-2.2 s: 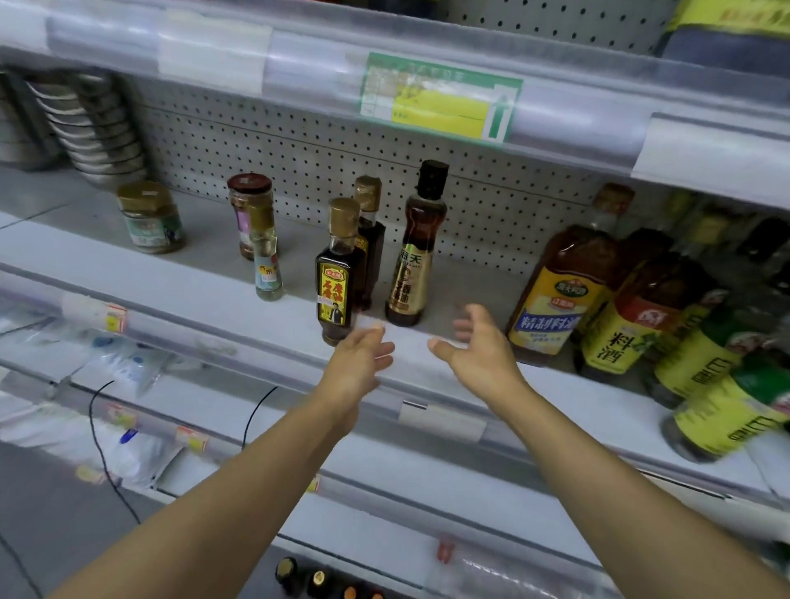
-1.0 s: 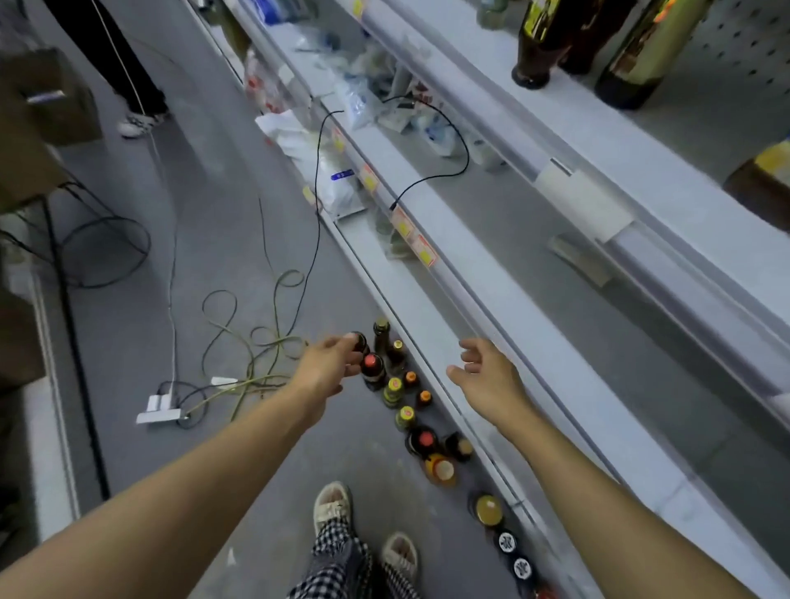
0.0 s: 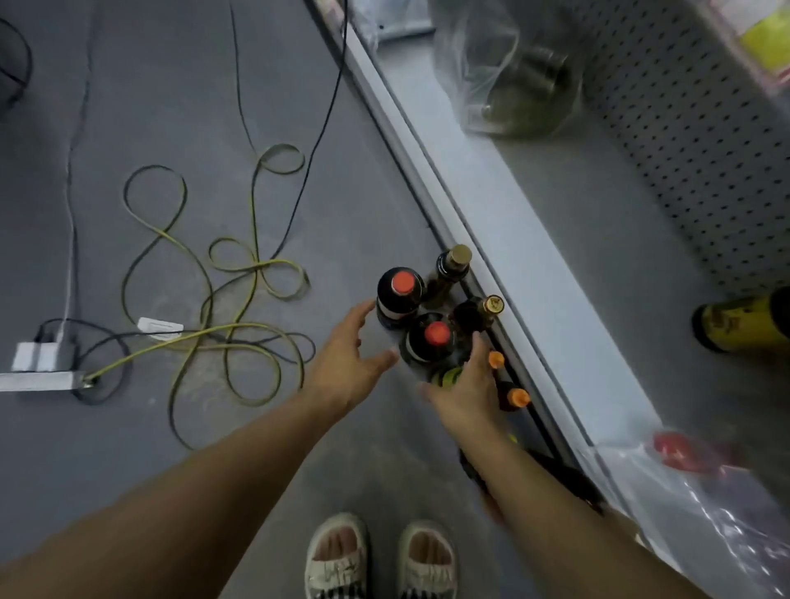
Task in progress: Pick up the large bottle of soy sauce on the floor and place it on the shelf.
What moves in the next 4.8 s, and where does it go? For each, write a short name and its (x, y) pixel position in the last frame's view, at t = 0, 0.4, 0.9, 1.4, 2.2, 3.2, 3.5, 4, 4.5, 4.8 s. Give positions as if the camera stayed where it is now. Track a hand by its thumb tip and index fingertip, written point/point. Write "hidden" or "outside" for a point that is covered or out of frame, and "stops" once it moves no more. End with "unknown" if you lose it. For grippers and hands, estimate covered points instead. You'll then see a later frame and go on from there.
large soy sauce bottle with red and white cap: (397, 300) (400, 294) (362, 322) (325, 339) (331, 346) (314, 354) (293, 384) hidden hidden hidden
large soy sauce bottle with all-red cap: (428, 345) (429, 336) (402, 360) (385, 355) (396, 343) (408, 346) (481, 367) hidden hidden hidden
left hand: (398, 343)/(372, 295) (410, 315)/(389, 260) (373, 334)/(357, 287) (334, 345)/(318, 297) (341, 351)/(344, 301) (325, 306)/(315, 289) (342, 280)/(310, 252) unknown
right hand: (417, 379)/(472, 324) (402, 348)/(452, 311) (385, 373)/(415, 335) (369, 355)/(391, 314) (389, 322)/(407, 289) (384, 307)/(406, 280) (448, 277)/(475, 242) unknown

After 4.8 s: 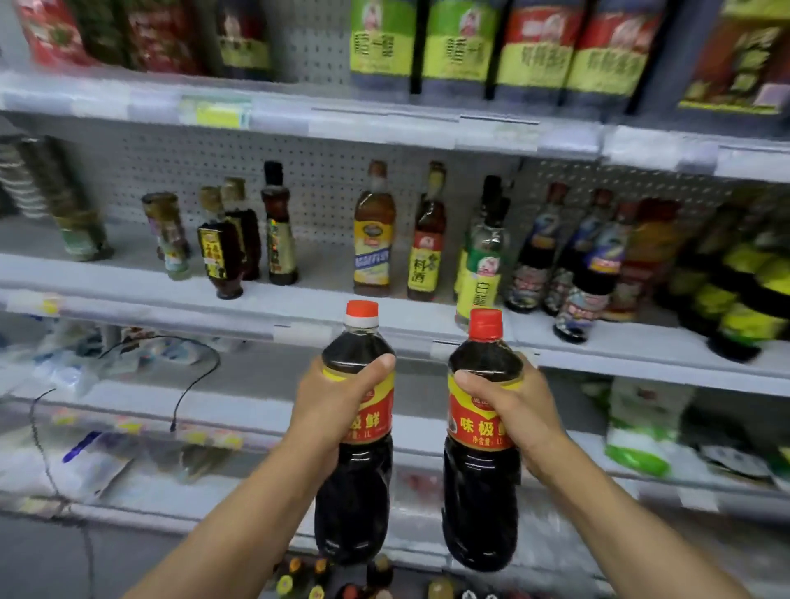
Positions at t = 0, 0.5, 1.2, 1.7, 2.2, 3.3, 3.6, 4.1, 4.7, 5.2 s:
large soy sauce bottle with red and white cap: (357, 435) outside outside outside outside outside outside outside outside outside
large soy sauce bottle with all-red cap: (483, 442) outside outside outside outside outside outside outside outside outside
left hand: (390, 358)/(368, 350) outside/(769, 397) outside outside outside outside outside outside outside outside
right hand: (454, 381)/(470, 355) outside outside outside outside outside outside outside outside outside

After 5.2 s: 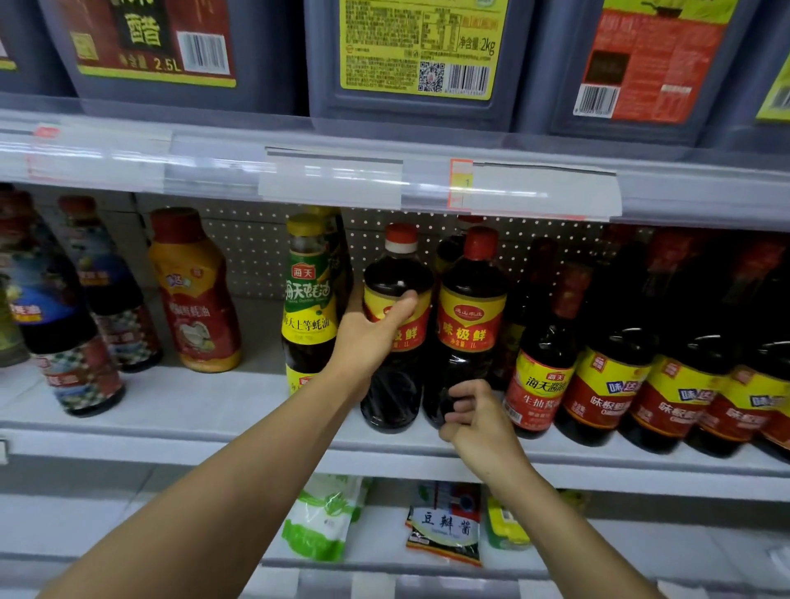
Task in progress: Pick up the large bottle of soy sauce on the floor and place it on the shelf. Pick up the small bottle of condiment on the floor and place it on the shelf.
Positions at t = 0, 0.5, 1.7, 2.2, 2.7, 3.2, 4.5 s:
large soy sauce bottle with red and white cap: (396, 331) (392, 328) (390, 299) (391, 298) (391, 298) (391, 298) hidden
left hand: (414, 294)/(397, 285) (358, 381)/(365, 369) (366, 352)/(369, 351) (368, 352)/(369, 351) (351, 387)/(362, 384) (263, 524)/(279, 516) outside
right hand: (439, 424)/(445, 392) (390, 459)/(412, 378) (389, 415)/(404, 354) (392, 413)/(403, 352) (387, 429)/(396, 376) (323, 538)/(327, 472) outside

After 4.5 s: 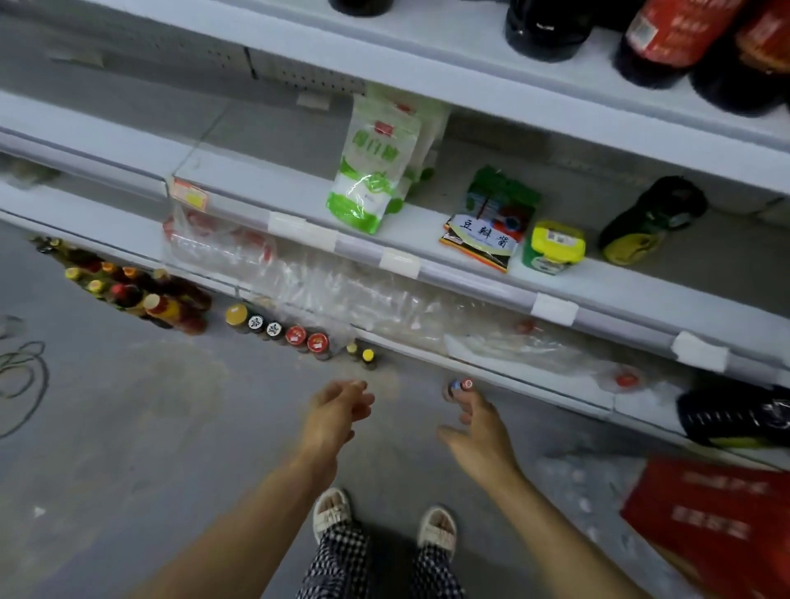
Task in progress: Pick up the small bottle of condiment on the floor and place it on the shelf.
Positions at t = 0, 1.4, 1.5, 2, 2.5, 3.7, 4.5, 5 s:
oyster sauce bottle with blue label and red cap: (458, 390) (455, 386) (454, 385) (413, 387) (340, 385) (157, 370) (143, 347) (155, 352)
left hand: (360, 383)/(371, 385) (396, 378)/(399, 379) (393, 378)/(396, 378) (362, 376)/(366, 377) (316, 391)/(310, 383) (177, 374)/(156, 366) (162, 344)/(141, 345) (173, 351)/(154, 351)
right hand: (439, 428)/(451, 392) (452, 379)/(459, 378) (452, 375)/(459, 375) (415, 366)/(419, 371) (337, 349)/(341, 357) (209, 348)/(215, 335) (215, 327)/(221, 301) (233, 329)/(234, 305)

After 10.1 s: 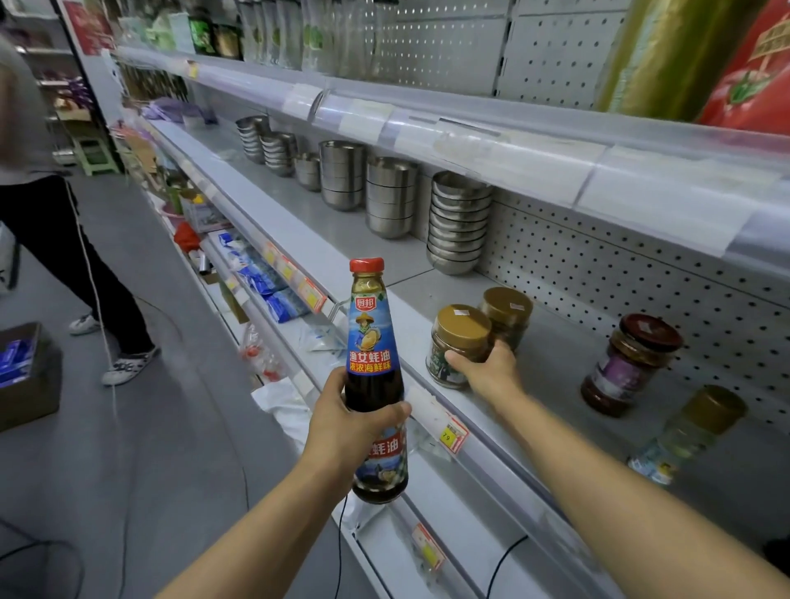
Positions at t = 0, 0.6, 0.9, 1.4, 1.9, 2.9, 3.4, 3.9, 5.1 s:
oyster sauce bottle with blue label and red cap: (374, 384) outside hidden hidden hidden hidden hidden hidden hidden
left hand: (410, 404)/(378, 368) outside/(526, 556) outside unknown
right hand: (445, 354)/(477, 338) (617, 465)/(569, 486) outside unknown

